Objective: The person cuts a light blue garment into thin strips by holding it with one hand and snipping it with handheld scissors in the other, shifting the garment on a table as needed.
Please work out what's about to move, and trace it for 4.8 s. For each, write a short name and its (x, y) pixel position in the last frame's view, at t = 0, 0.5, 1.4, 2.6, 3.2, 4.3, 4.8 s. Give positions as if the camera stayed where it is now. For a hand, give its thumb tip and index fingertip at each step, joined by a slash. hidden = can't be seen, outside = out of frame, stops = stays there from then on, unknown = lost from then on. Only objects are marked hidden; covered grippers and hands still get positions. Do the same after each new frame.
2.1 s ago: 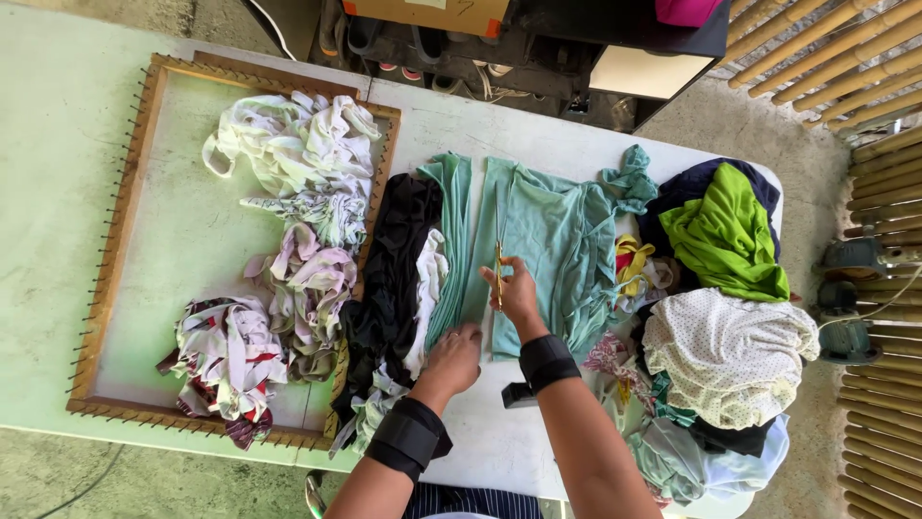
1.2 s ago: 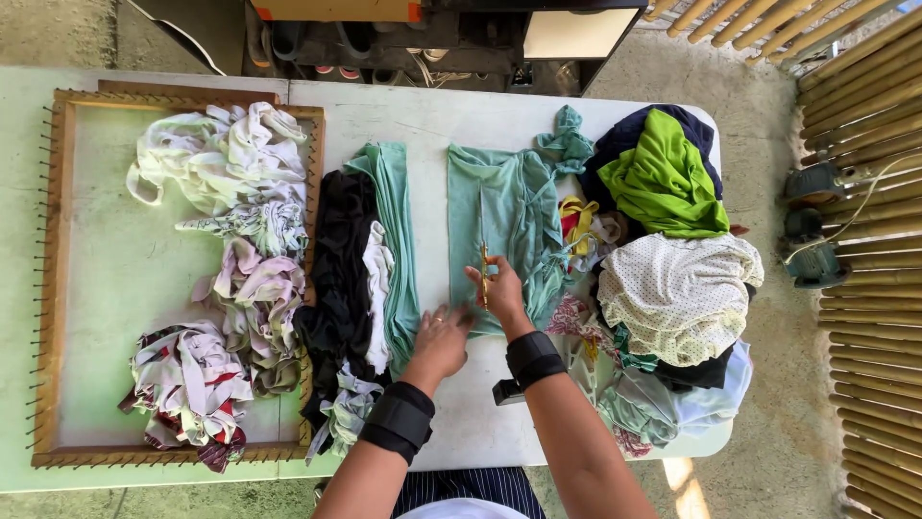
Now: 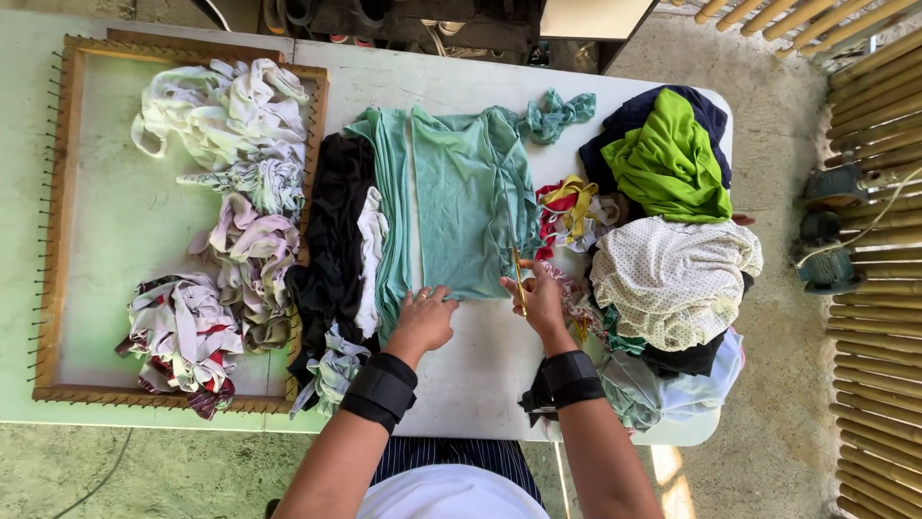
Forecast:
gold-handled scissors: (516, 265) (459, 194) (479, 276) (459, 352) (460, 348) (459, 348) (459, 324)
left hand: (442, 323)/(456, 304) (442, 327)/(451, 305) (435, 303)/(425, 303) (439, 321)/(440, 284) (442, 308)/(435, 278) (441, 315)/(435, 273) (439, 318)/(432, 266)
right hand: (500, 281)/(516, 268) (448, 219)/(465, 195) (468, 291)/(481, 271) (449, 370)/(452, 356) (448, 365)/(455, 352) (446, 368)/(456, 356) (444, 338)/(456, 333)

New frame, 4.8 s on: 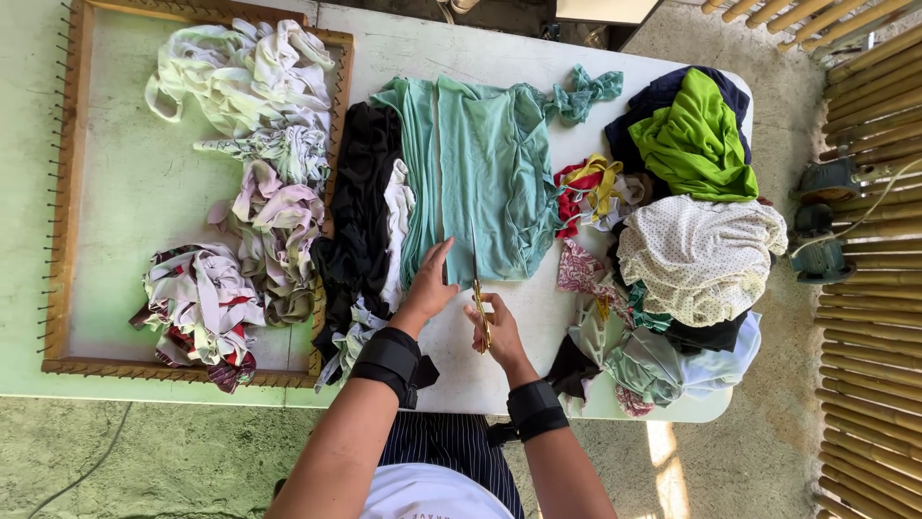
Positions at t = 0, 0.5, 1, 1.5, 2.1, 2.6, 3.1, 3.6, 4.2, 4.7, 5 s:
gold-handled scissors: (478, 293) (477, 283) (475, 252) (475, 226) (470, 207) (469, 182) (469, 162) (468, 132) (466, 112) (464, 150) (459, 177)
left hand: (458, 288)/(452, 235) (458, 289)/(449, 236) (456, 287)/(449, 235) (449, 281)/(450, 235) (446, 275)/(455, 258) (445, 272)/(451, 264) (445, 271)/(450, 262) (446, 271)/(450, 263) (450, 266)/(449, 259) (450, 275)/(456, 272) (449, 310)/(453, 282)
right hand: (466, 306)/(474, 303) (464, 285)/(474, 286) (463, 264)/(474, 265) (461, 240)/(473, 241) (455, 221)/(467, 222) (453, 197)/(468, 198) (453, 173)/(466, 177) (455, 137)/(467, 149) (451, 121)/(465, 133) (447, 168)/(464, 161) (442, 191)/(460, 189)

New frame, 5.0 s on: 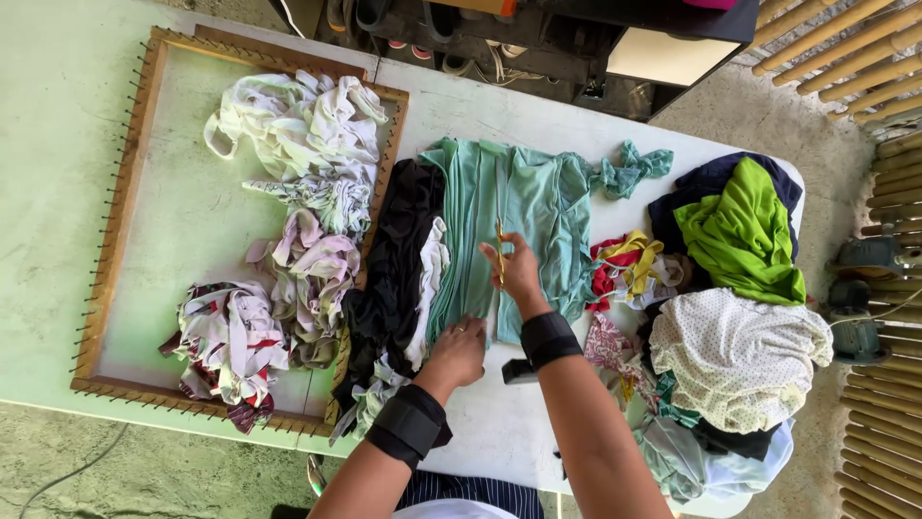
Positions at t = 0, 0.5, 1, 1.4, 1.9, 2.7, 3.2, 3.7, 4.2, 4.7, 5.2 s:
gold-handled scissors: (498, 232) (480, 237) (548, 249) (548, 307) (558, 320) (552, 375) (557, 355) (560, 307) (586, 291) (555, 260) (541, 218)
light blue fabric strip: (483, 231) (449, 234) hidden hidden hidden hidden hidden hidden hidden hidden hidden
left hand: (475, 361)/(480, 332) (456, 351)/(457, 334) (488, 330)/(489, 324) (500, 327)/(487, 319) (514, 315)/(496, 307) (490, 306)/(481, 304) (513, 303)/(492, 280) (505, 300)/(512, 291) (511, 322)/(505, 306) (523, 336)/(512, 315) (505, 341)/(501, 317)
right hand: (481, 246)/(498, 242) (463, 256)/(481, 245) (532, 265)/(546, 254) (533, 326)/(551, 305) (538, 342)/(556, 321) (527, 399)/(554, 376) (533, 374)/(558, 352) (536, 332)/(567, 305) (567, 321)/(593, 300) (549, 288)/(558, 258) (529, 244)/(543, 221)

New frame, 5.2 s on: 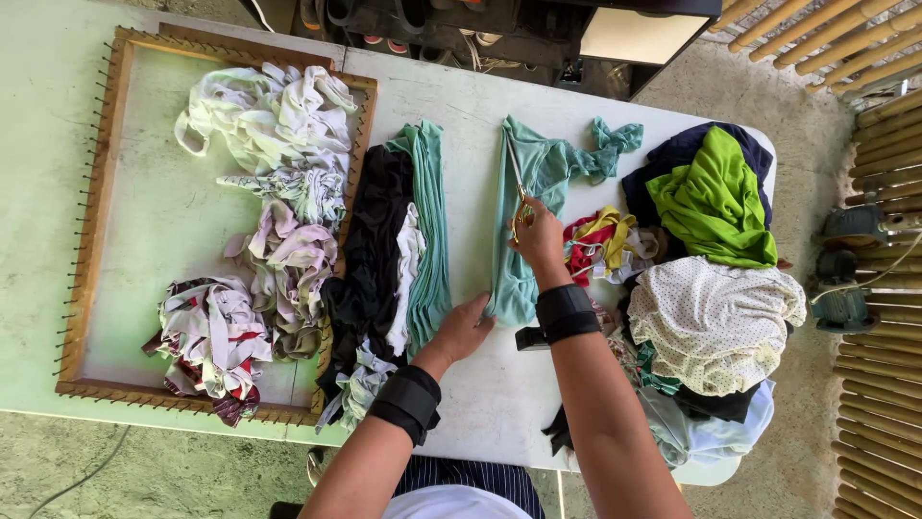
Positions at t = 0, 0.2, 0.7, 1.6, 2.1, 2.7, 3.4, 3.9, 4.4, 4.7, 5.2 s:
gold-handled scissors: (521, 195) (521, 193) (537, 237) (523, 290) (528, 280) (533, 268) (516, 274) (552, 268) (529, 259) (532, 261) (576, 313)
light blue garment: (530, 216) (517, 217) (511, 223) (509, 228) (516, 225) (516, 218) (511, 222) (514, 220) (516, 220) (511, 220) (524, 217)
left hand: (494, 321)/(489, 298) (474, 310)/(463, 294) (475, 295)/(465, 288) (460, 263)/(455, 260) (496, 301)/(480, 303) (494, 288)/(488, 282) (476, 282)/(485, 277) (483, 276)/(481, 271) (496, 280)/(472, 239) (499, 295)/(496, 280) (495, 276)/(492, 269)
right hand: (511, 221)/(524, 198) (519, 222)/(525, 197) (524, 265)/(542, 238) (506, 320)/(529, 291) (508, 309)/(533, 285) (512, 295)/(539, 268) (496, 302)/(522, 274) (527, 297)/(557, 274) (509, 289)/(535, 261) (513, 289)/(536, 262) (586, 359)/(590, 313)

